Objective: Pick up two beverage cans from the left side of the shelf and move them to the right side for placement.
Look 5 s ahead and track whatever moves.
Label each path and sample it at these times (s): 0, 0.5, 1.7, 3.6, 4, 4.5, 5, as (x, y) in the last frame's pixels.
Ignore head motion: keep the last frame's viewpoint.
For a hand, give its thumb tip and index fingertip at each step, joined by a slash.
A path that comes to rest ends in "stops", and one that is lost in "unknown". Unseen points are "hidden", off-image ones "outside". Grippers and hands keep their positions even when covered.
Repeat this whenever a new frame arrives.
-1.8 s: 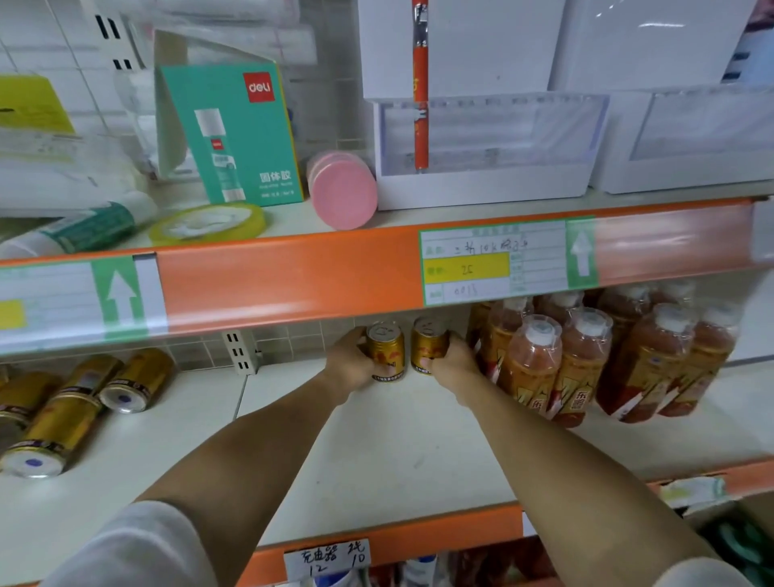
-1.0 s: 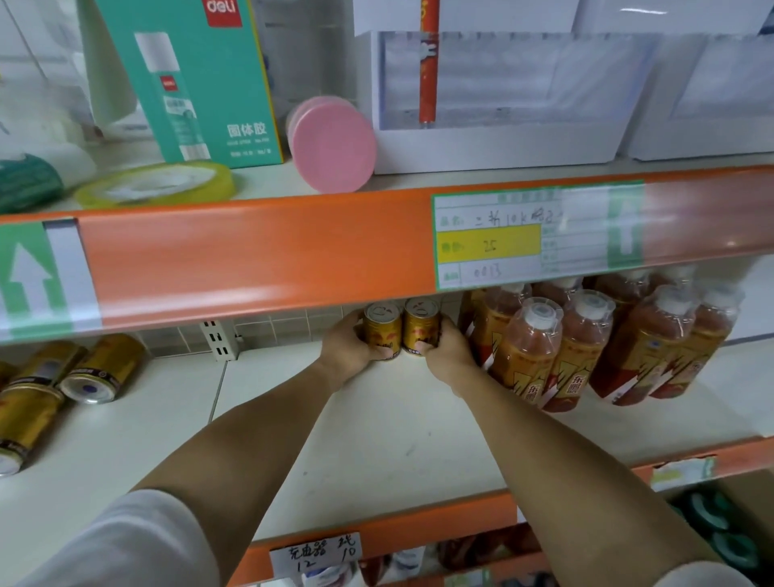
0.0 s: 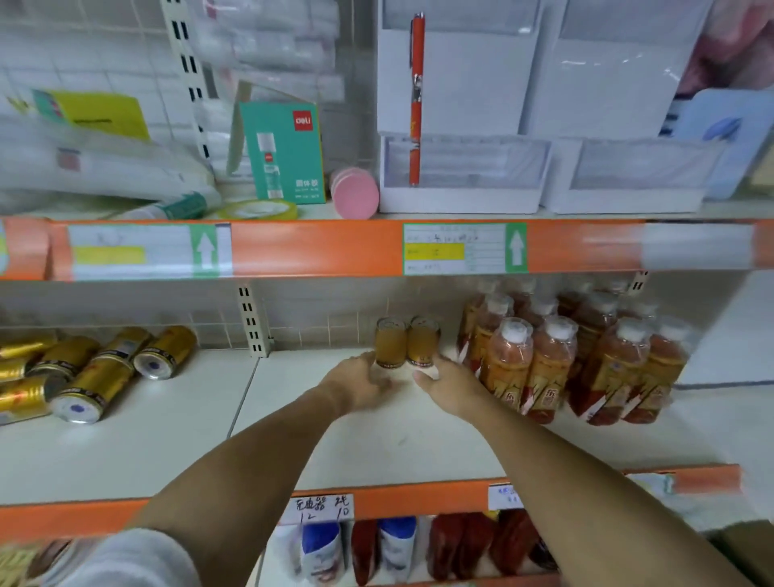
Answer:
gold beverage can: (93, 390) (93, 390) (93, 390) (102, 389) (109, 391) stops
left hand: (394, 382)/(378, 357) (333, 388)/(292, 348) outside (80, 383)/(57, 404) (107, 384)/(87, 400) (121, 381)/(112, 393) (107, 398)/(103, 400)
right hand: (414, 371)/(424, 356) (392, 381)/(412, 341) (151, 385)/(190, 348) (124, 342)/(139, 345) (126, 346)/(128, 348) (143, 347)/(141, 345) (151, 351)/(155, 349)

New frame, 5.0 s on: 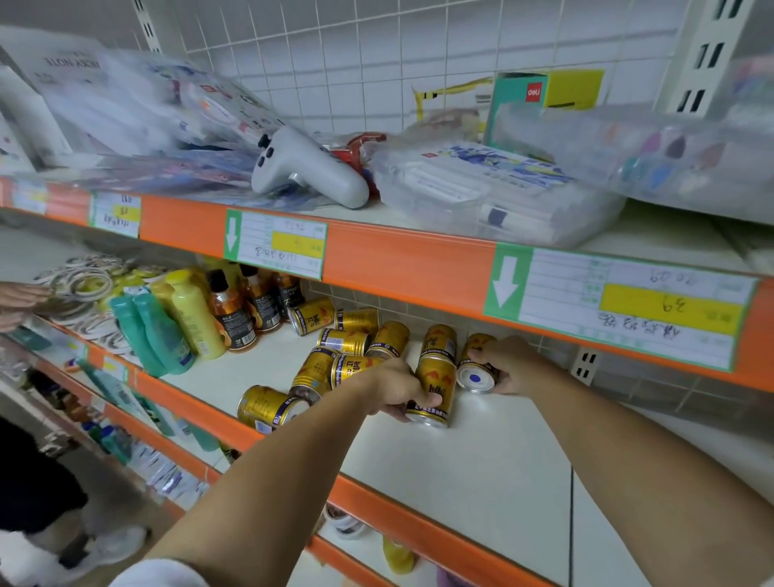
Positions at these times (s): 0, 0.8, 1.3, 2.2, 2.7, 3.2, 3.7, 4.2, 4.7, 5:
gold beverage can: (432, 392) (417, 393) (412, 384) (483, 401) (623, 463) outside outside outside outside outside
gold beverage can: (478, 364) (476, 368) (476, 372) (578, 420) (761, 516) outside outside outside outside outside
left hand: (439, 404)/(425, 398) (424, 419)/(411, 381) (418, 410)/(414, 382) (489, 434)/(489, 394) (621, 508)/(623, 442) outside outside outside outside outside
right hand: (469, 360)/(475, 360) (472, 372)/(480, 360) (472, 391)/(484, 368) (562, 452)/(594, 405) (733, 560)/(763, 489) outside outside outside outside outside

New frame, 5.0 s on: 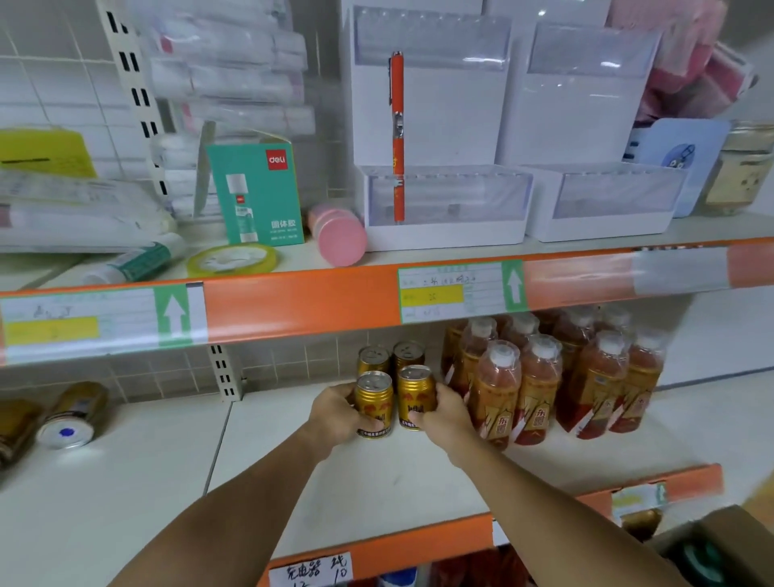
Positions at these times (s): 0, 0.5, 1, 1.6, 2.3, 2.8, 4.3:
gold beverage can: (374, 403) (380, 395) (384, 393) (388, 395) (390, 406) (390, 406) hidden
left hand: (384, 433)/(375, 400) (387, 428)/(378, 390) (390, 429)/(381, 390) (394, 427)/(386, 399) (350, 442)/(311, 406) (201, 477)/(161, 433) outside
right hand: (407, 417)/(415, 389) (407, 415)/(414, 380) (409, 416)/(417, 379) (408, 411)/(422, 381) (409, 422)/(418, 383) (329, 428)/(347, 385) (42, 448)/(85, 427)

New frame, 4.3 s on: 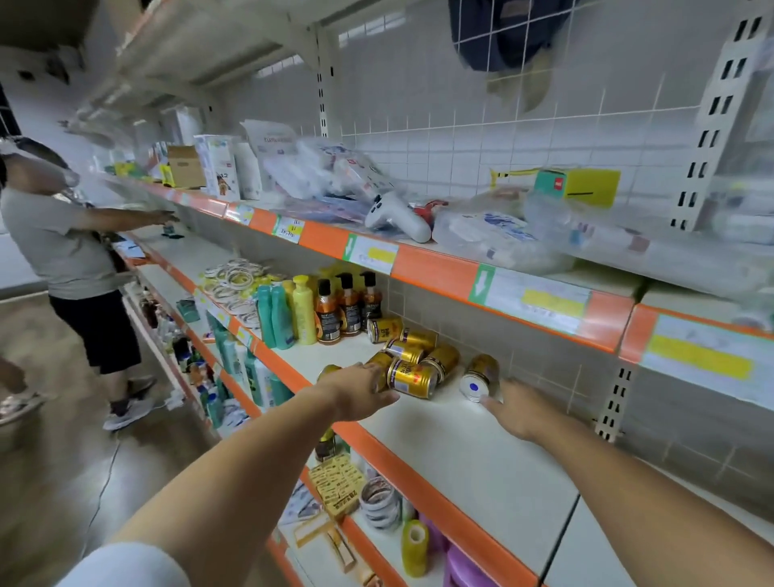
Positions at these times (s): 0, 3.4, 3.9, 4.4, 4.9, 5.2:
gold beverage can: (412, 379) (415, 387) (416, 384) (425, 365) (461, 377) (501, 393)
gold beverage can: (479, 378) (481, 378) (481, 380) (481, 376) (521, 397) (564, 424)
left hand: (397, 393)/(377, 386) (407, 398)/(406, 379) (412, 393)/(406, 379) (417, 381)/(423, 361) (453, 393)/(459, 371) (495, 412)/(495, 386)
right hand: (482, 396)/(501, 395) (468, 371)/(473, 375) (467, 381)/(477, 382) (462, 386)/(480, 374) (494, 409)/(516, 389) (535, 439)/(558, 412)

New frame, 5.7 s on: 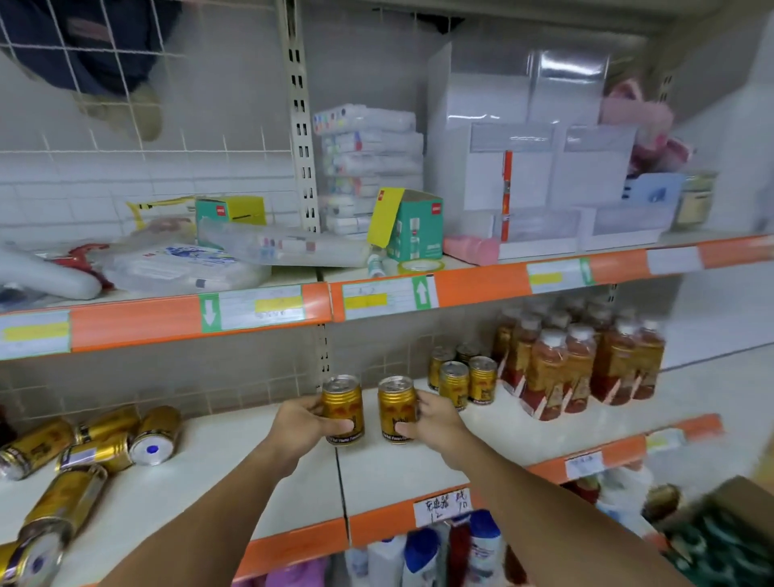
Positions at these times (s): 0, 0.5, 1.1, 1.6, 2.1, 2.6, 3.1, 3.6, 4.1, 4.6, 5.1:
gold beverage can: (342, 409) (430, 408) (469, 396) (469, 391) (474, 396) (479, 403) (472, 404) (472, 404) (470, 405) (478, 402) (476, 403)
gold beverage can: (398, 408) (481, 414) (513, 406) (511, 400) (501, 404) (497, 404) (493, 402) (494, 402) (494, 401) (504, 398) (503, 395)
left hand: (353, 432)/(343, 406) (440, 434)/(430, 399) (478, 420)/(470, 391) (478, 413)/(471, 387) (484, 417)/(474, 391) (486, 426)/(476, 396) (479, 424)/(470, 397) (482, 426)/(469, 401) (481, 431)/(464, 399) (494, 422)/(462, 397) (465, 424)/(422, 391)
right hand: (399, 429)/(396, 403) (482, 440)/(481, 408) (506, 426)/(510, 392) (505, 419)/(507, 392) (506, 424)/(500, 396) (500, 420)/(498, 391) (498, 420)/(496, 388) (499, 420)/(499, 386) (498, 418)/(502, 385) (511, 411)/(511, 377) (513, 412)/(510, 377)

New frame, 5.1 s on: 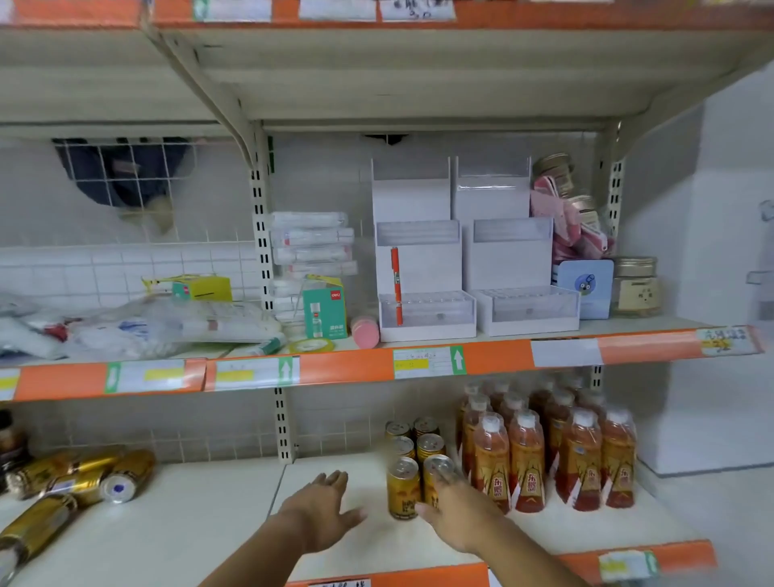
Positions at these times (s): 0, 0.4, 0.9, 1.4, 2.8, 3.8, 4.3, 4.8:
left hand: (365, 506)/(342, 464) (288, 514)/(266, 471) (157, 566)/(136, 520) outside outside outside outside outside
right hand: (415, 499)/(432, 461) (360, 501)/(386, 465) (267, 523)/(294, 476) (154, 553)/(188, 503) (71, 511)/(94, 490) (38, 511)/(61, 514) (68, 519)/(42, 495) (75, 535)/(45, 507)

